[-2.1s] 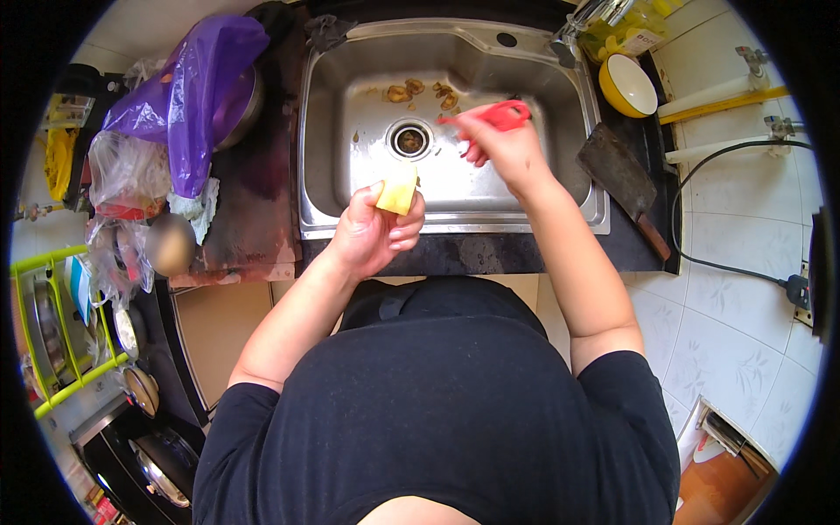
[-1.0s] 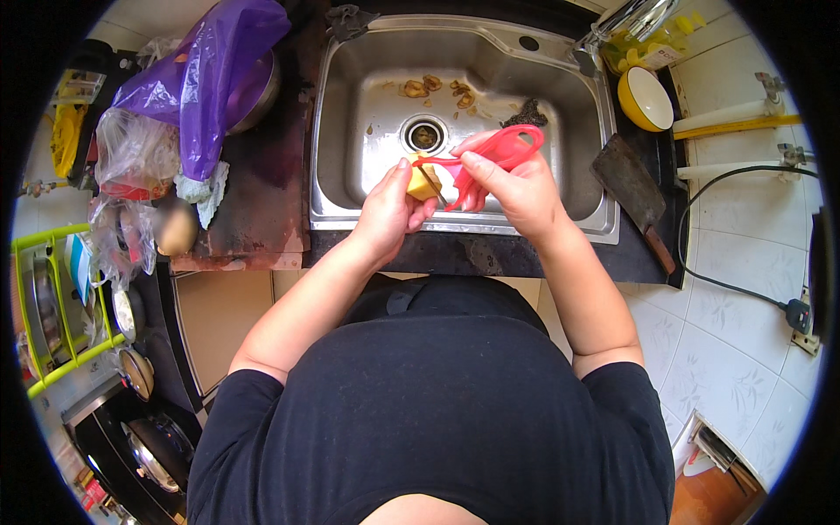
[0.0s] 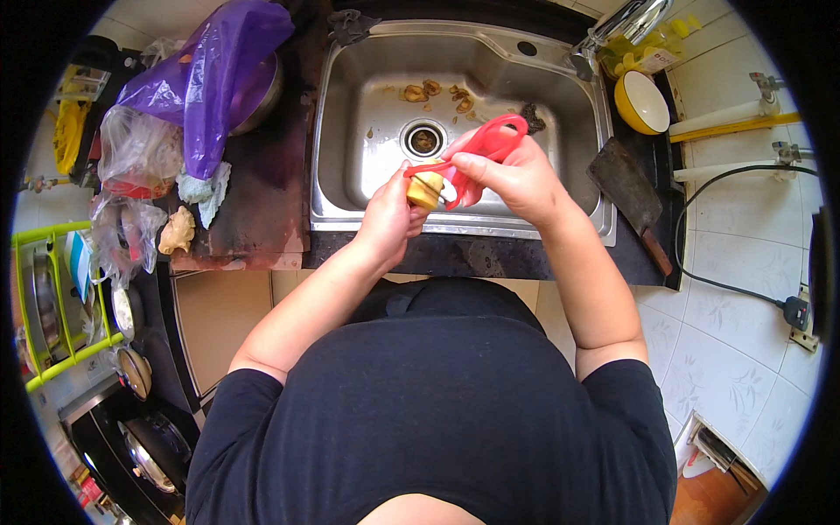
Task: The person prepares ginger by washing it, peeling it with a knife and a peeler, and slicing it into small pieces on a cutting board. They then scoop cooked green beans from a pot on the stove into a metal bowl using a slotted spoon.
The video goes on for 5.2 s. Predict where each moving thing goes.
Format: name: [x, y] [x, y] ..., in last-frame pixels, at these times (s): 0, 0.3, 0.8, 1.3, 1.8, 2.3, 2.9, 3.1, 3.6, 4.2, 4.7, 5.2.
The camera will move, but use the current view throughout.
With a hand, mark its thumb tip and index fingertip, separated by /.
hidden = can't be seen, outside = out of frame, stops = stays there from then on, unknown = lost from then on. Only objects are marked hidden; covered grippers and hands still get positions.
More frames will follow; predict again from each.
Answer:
peeled ginger piece: [424, 190] [427, 195] [425, 183] [422, 199] [420, 193] [409, 182] [420, 176] [452, 165] [571, 103] hidden hidden [509, 141]
red peeler: [475, 155] [475, 161] [524, 123] [518, 122] [462, 161] [507, 129] [494, 142] [596, 76] [584, 115] [522, 217] [523, 216] [541, 171]
left hand: [406, 165]/[429, 186] [413, 173]/[435, 184] [404, 168]/[432, 185] [400, 173]/[424, 177] [394, 162]/[420, 174] [391, 163]/[421, 173] [408, 154]/[434, 171] [451, 153]/[460, 157] [587, 88]/[587, 99] [524, 23]/[523, 16] [524, 72]/[521, 65] [527, 125]/[522, 131]
right hand: [461, 156]/[451, 156] [457, 167]/[449, 168] [507, 118]/[502, 119] [499, 115]/[493, 119] [444, 165]/[434, 167] [494, 129]/[495, 127] [493, 123]/[480, 125] [582, 68]/[575, 62] [575, 108]/[573, 99] [540, 192]/[530, 185] [546, 191]/[536, 185] [549, 148]/[539, 145]

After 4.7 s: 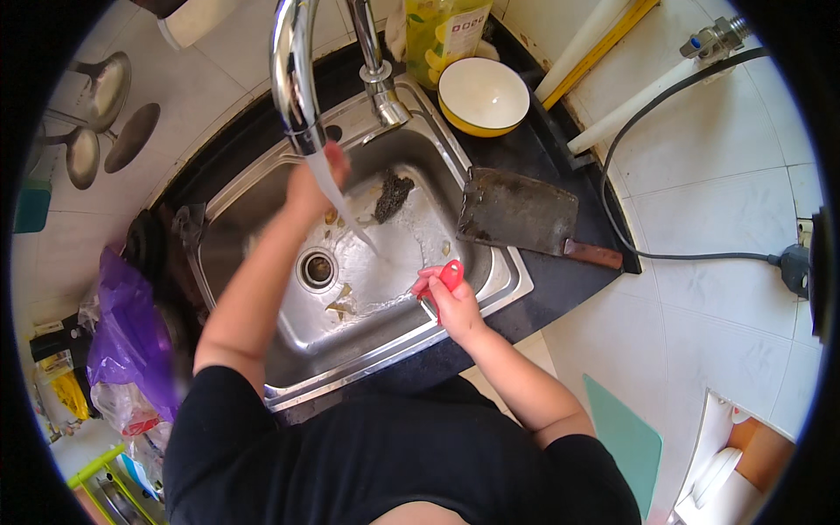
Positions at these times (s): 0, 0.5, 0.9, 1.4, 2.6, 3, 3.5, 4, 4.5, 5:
peeled ginger piece: hidden [366, 257] [358, 245] [317, 270] [322, 324] [248, 402] [250, 424] stops
red peeler: [445, 281] [433, 234] [424, 227] [394, 218] [374, 272] stops
cleaver with wooden handle: [525, 215] [525, 215] [525, 215] [525, 215] [537, 197] [523, 208] [282, 327] [256, 427] [244, 420] [247, 426]
left hand: [346, 159]/[341, 152] [372, 228]/[371, 237] [362, 217]/[364, 225] [308, 251]/[315, 250] [329, 332]/[317, 313] [257, 404]/[242, 399] [263, 429]/[246, 427] [266, 428]/[252, 427] [266, 428]/[252, 429] [258, 429]/[248, 429]
right hand: [432, 277]/[420, 275] [404, 240]/[396, 238] [401, 223]/[388, 226] [366, 212]/[365, 215] [588, 252]/[582, 216] [555, 273]/[551, 234] [330, 365]/[333, 355] [283, 444]/[274, 433] [267, 435]/[274, 424] [272, 449]/[268, 436]

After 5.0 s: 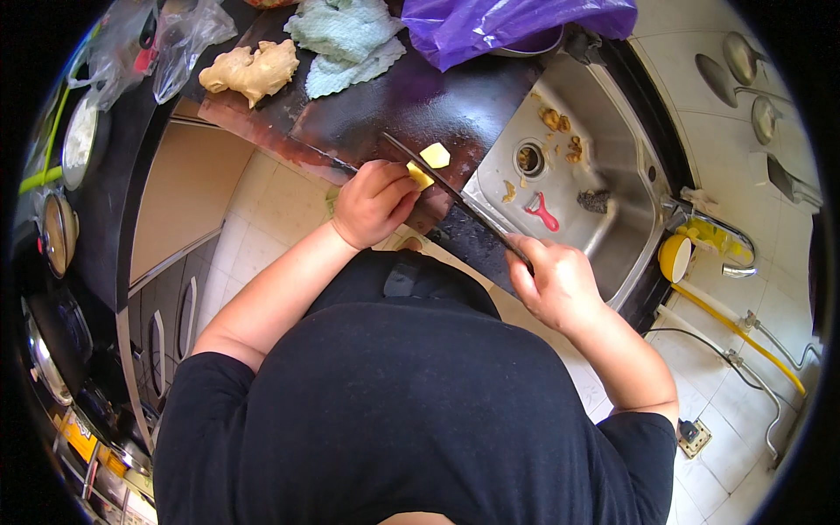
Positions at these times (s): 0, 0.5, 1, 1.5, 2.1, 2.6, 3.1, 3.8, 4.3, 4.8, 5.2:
peeled ginger piece: [419, 176] [417, 177] [414, 175] [414, 177] [411, 179] [410, 189] [414, 147] [380, 116] [266, 155] [222, 219] [214, 343]
cleaver with wooden handle: [440, 182] [410, 156] [425, 175] [411, 159] [409, 138] [393, 149] [495, 117] [476, 132] [452, 107] [410, 134] [410, 134]
left hand: [412, 191]/[414, 180] [409, 186]/[411, 176] [408, 188]/[408, 180] [403, 190]/[407, 182] [399, 194]/[407, 187] [398, 195]/[405, 188] [402, 159]/[404, 135] [393, 121]/[386, 111] [261, 120]/[274, 130] [200, 197]/[215, 201] [195, 337]/[203, 338]
right hand: [513, 262]/[512, 243] [483, 227]/[493, 224] [503, 248]/[510, 240] [490, 239]/[492, 228] [478, 225]/[481, 216] [461, 211]/[476, 218] [526, 211]/[526, 215] [502, 211]/[524, 189] [479, 169]/[500, 151] [407, 147]/[407, 137] [299, 103]/[289, 71]

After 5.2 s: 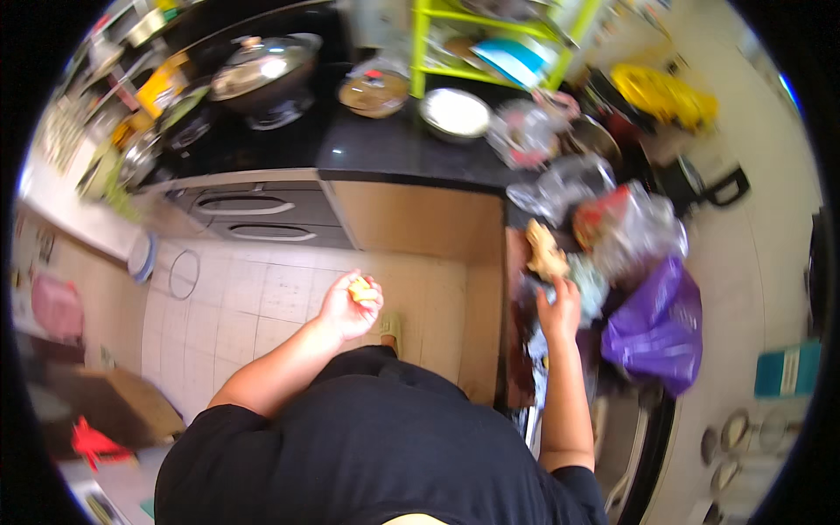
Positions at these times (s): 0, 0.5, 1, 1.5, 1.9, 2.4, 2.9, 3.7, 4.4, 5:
peeled ginger piece: [361, 290] [310, 241] [290, 191] [276, 157] [279, 156] [233, 132] [193, 160] [240, 93] hidden hidden
knobbly unpeeled ginger root: [545, 252] [558, 252] [486, 168] [450, 69] [443, 67] hidden hidden hidden hidden hidden
domed steel pot lid: [262, 68] [262, 68] [262, 68] [262, 68] [262, 68] [262, 68] [261, 64] [289, 35] [273, 70] [275, 70]
left hand: [358, 269]/[365, 279] [301, 223]/[308, 229] [289, 178]/[291, 181] [271, 148]/[277, 148] [275, 146]/[281, 146] [228, 125]/[233, 124] [188, 154]/[194, 152] [236, 89]/[240, 80] [195, 193]/[196, 193] [194, 190]/[197, 192]
right hand: [540, 292]/[555, 277] [551, 276]/[572, 263] [495, 170]/[492, 174] [455, 74]/[460, 62] [447, 77]/[446, 63] [274, 46]/[276, 42] [265, 29]/[276, 24] outside [265, 37]/[277, 31] [264, 41]/[274, 34]

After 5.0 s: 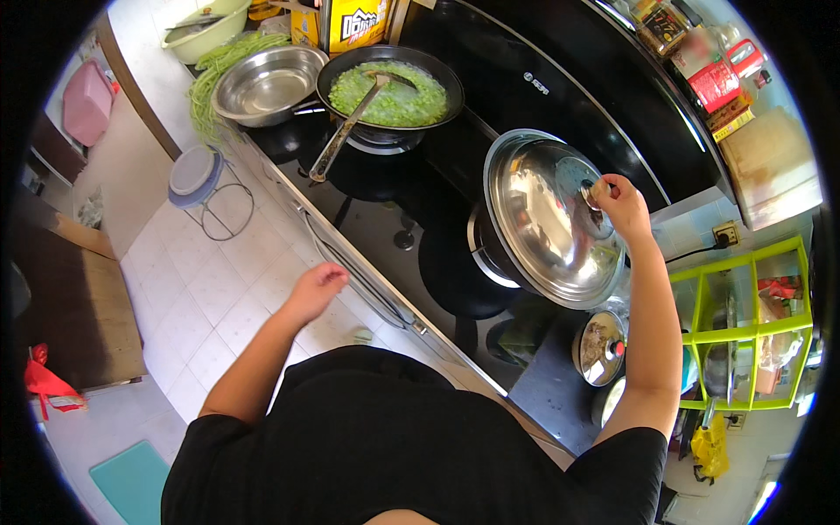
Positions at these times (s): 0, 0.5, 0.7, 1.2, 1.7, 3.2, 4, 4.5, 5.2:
domed steel pot lid: [559, 220] [559, 200] stops
metal slotted spoon: [360, 109] [360, 109] [360, 109] [364, 99] [396, 103] [363, 90] [344, 74] [363, 27] [352, 48]
scoop of cooked green beans: hidden hidden hidden hidden hidden [380, 83] [367, 67] [381, 16] [372, 38]
left hand: [345, 281]/[346, 280] [324, 273]/[328, 277] [304, 236]/[311, 242] [309, 221]/[316, 225] [309, 222]/[311, 224] [248, 145]/[254, 154] [239, 146]/[247, 155] stops
right hand: [596, 186]/[604, 181] [507, 262]/[513, 234] [398, 233]/[398, 207] [340, 170]/[379, 143] [402, 183]/[425, 155] [371, 130]/[373, 138] [377, 106]/[358, 109] [404, 51]/[374, 54] [393, 71]/[367, 74]

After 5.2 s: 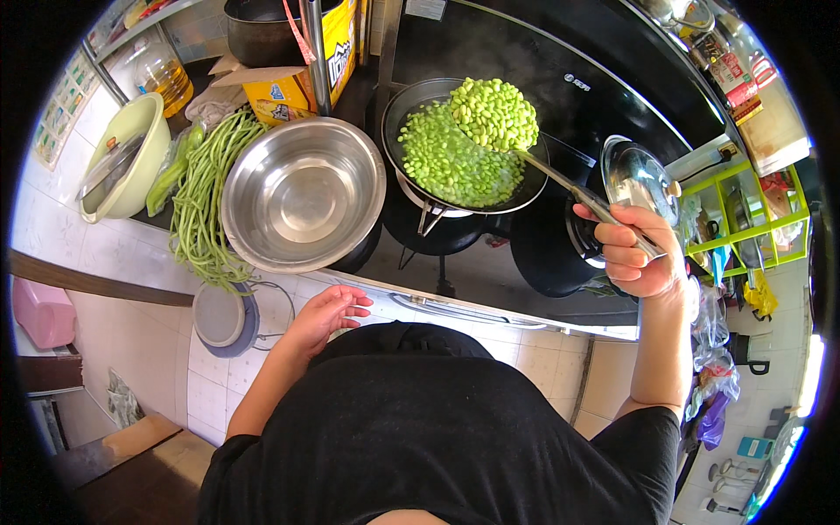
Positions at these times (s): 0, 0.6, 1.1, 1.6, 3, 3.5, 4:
metal slotted spoon: [541, 165] [523, 180] [382, 183] [350, 187] [524, 155] [484, 196] [504, 188]
scoop of cooked green beans: [495, 115] [476, 133] [336, 145] [316, 179] [304, 209] stops
left hand: [348, 294]/[362, 296] [347, 292]/[360, 293] [335, 295]/[349, 296] [315, 304]/[330, 302] [355, 286]/[367, 289] [348, 286]/[361, 290] [347, 286]/[360, 290]
right hand: [618, 206]/[585, 207] [594, 214]/[560, 216] [488, 200]/[449, 216] [418, 216]/[414, 223] [557, 214]/[552, 197] [540, 230]/[524, 227] [575, 225]/[555, 221]

